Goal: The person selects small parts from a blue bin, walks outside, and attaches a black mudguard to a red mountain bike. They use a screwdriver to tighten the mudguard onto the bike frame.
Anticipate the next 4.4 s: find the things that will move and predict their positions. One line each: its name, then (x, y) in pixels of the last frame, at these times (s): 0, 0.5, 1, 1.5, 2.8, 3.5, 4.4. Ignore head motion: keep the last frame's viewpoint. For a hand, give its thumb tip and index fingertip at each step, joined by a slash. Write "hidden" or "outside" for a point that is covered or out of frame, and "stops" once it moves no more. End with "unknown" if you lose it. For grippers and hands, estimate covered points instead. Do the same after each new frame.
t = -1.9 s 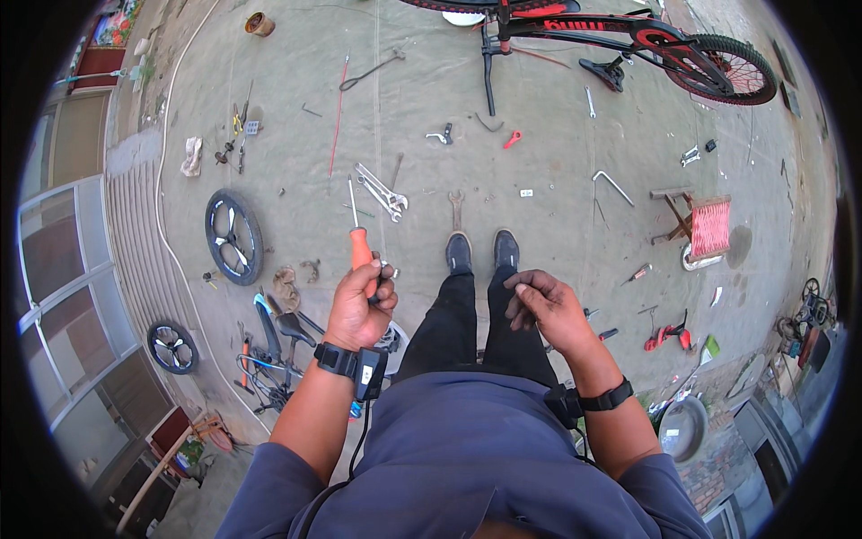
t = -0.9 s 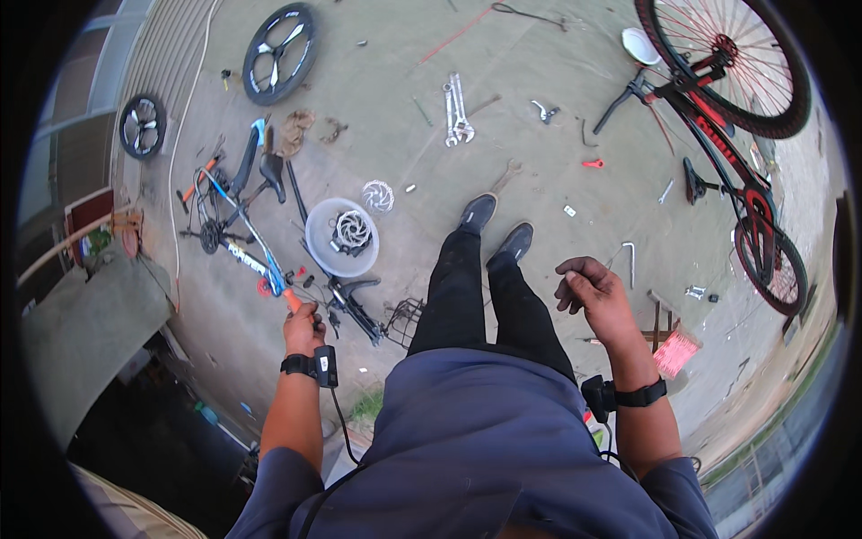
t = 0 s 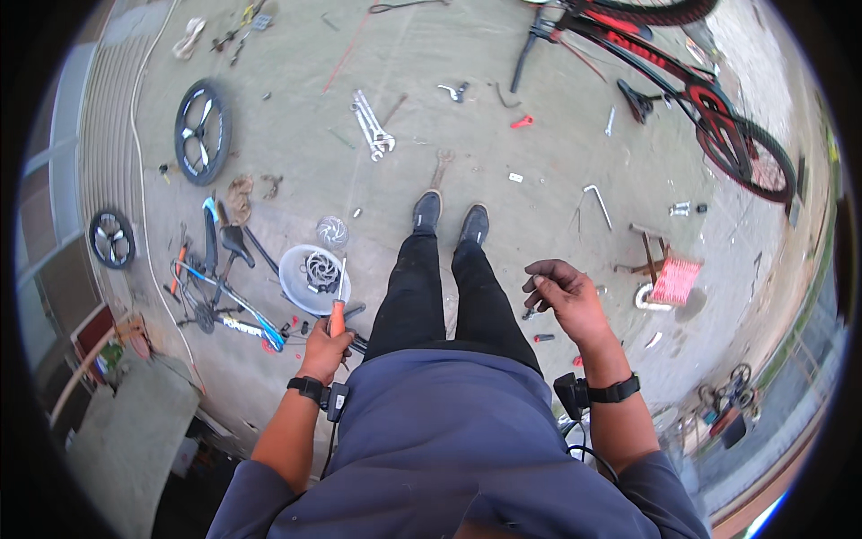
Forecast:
orange-handled screwdriver: (338, 309) (355, 277) (351, 269) (340, 262) (397, 295) (443, 283) (466, 253)
small metal screws: (536, 280) (542, 311) (532, 323) (519, 327) (492, 410) (485, 412) (473, 399)
left hand: (353, 332)/(343, 326) (361, 309)/(350, 297) (355, 301)/(343, 287) (341, 294)/(330, 279) (386, 324)/(380, 302) (424, 310)/(421, 290) (444, 273)/(447, 251)
right hand: (538, 279)/(529, 274) (544, 311)/(538, 304) (534, 322)/(532, 316) (524, 330)/(515, 320) (492, 413)/(491, 404) (485, 416)/(485, 406) (474, 401)/(476, 393)

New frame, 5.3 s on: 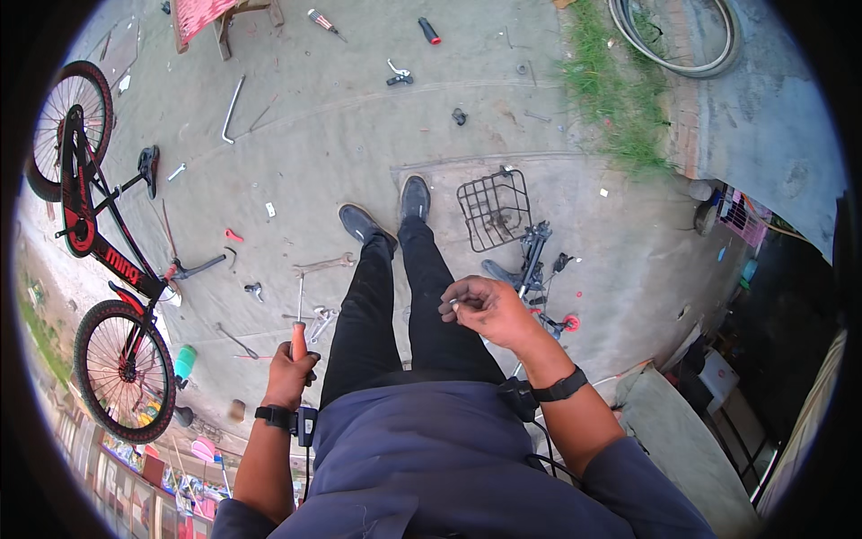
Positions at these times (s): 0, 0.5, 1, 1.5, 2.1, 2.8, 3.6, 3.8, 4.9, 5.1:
orange-handled screwdriver: (299, 331) (259, 295) (248, 292) (253, 273) (275, 268) (239, 268) (231, 264) (233, 265) (180, 278) (154, 278)
small metal screws: (454, 305) (424, 196) hidden hidden (332, 229) (264, 190) (266, 170) (269, 172) (210, 251) (169, 262)
left hand: (317, 356)/(304, 349) (275, 312)/(267, 308) (259, 299)/(249, 306) (266, 287)/(257, 287) (287, 297)/(280, 284) (253, 298)/(248, 283) (246, 295)/(241, 279) (247, 296)/(242, 280) (180, 303)/(194, 286) (153, 305)/(165, 280)
right hand: (456, 304)/(446, 299) (423, 196)/(425, 197) (407, 171)/(416, 173) (388, 150)/(390, 156) (335, 224)/(329, 226) (272, 178)/(249, 171) (279, 159)/(249, 146) (279, 161)/(252, 146) (204, 247)/(212, 254) (163, 259)/(169, 258)

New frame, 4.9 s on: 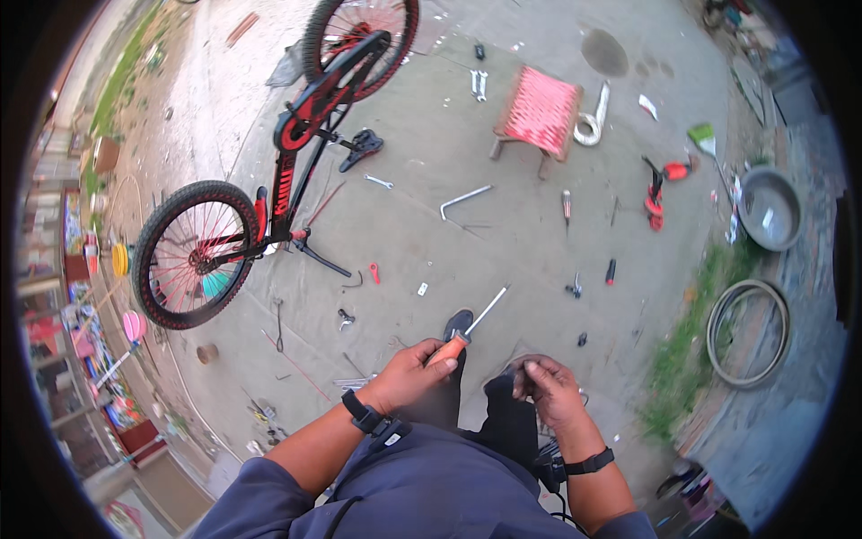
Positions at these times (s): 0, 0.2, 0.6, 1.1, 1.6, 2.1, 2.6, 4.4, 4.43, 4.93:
orange-handled screwdriver: (458, 344) (448, 328) (463, 270) (469, 223) (430, 214) (427, 185) (429, 176) (376, 111) (375, 110) (390, 106)
small metal screws: (527, 368) (503, 351) (546, 259) (568, 212) (547, 249) (548, 234) (536, 196) (414, 78) (412, 76) (408, 73)
left hand: (454, 364)/(454, 353) (442, 349)/(445, 332) (466, 294)/(464, 280) (478, 236)/(472, 233) (434, 223)/(432, 222) (426, 192)/(425, 190) (427, 183)/(427, 181) (386, 106)/(387, 110) (385, 105)/(387, 109) (395, 99)/(395, 106)
right hand: (531, 366)/(516, 365) (508, 350)/(493, 342) (551, 257)/(533, 255) (571, 209)/(564, 213) (550, 243)/(546, 244) (547, 233)/(546, 234) (531, 194)/(536, 197) (413, 75)/(411, 82) (410, 73)/(409, 81) (406, 71)/(408, 77)

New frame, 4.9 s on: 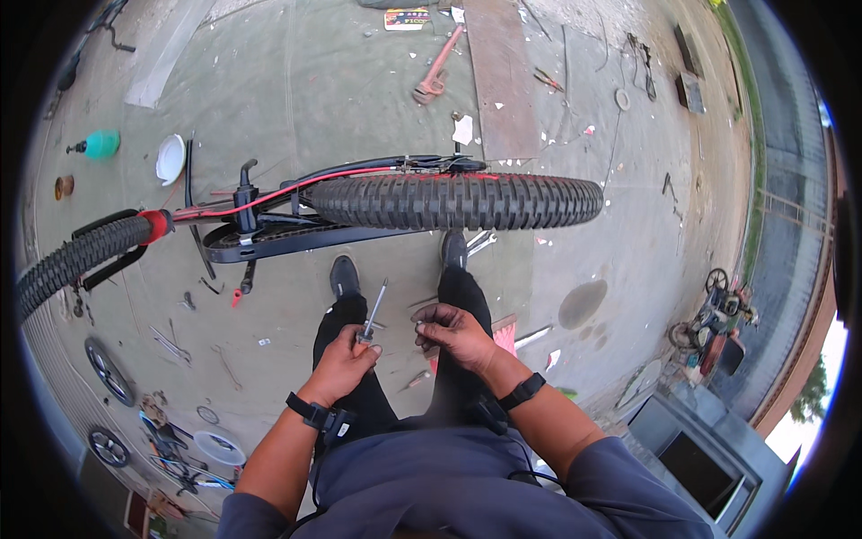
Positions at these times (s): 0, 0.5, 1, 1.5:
orange-handled screwdriver: (365, 337) (398, 290) (403, 282) (409, 287)
small metal screws: (419, 326) (438, 285) (426, 272) (462, 276)
left hand: (376, 347)/(369, 338) (409, 290)/(405, 291) (416, 283)/(411, 275) (425, 292)/(414, 277)
right hand: (420, 328)/(415, 323) (438, 285)/(433, 281) (428, 270)/(421, 265) (466, 276)/(460, 270)

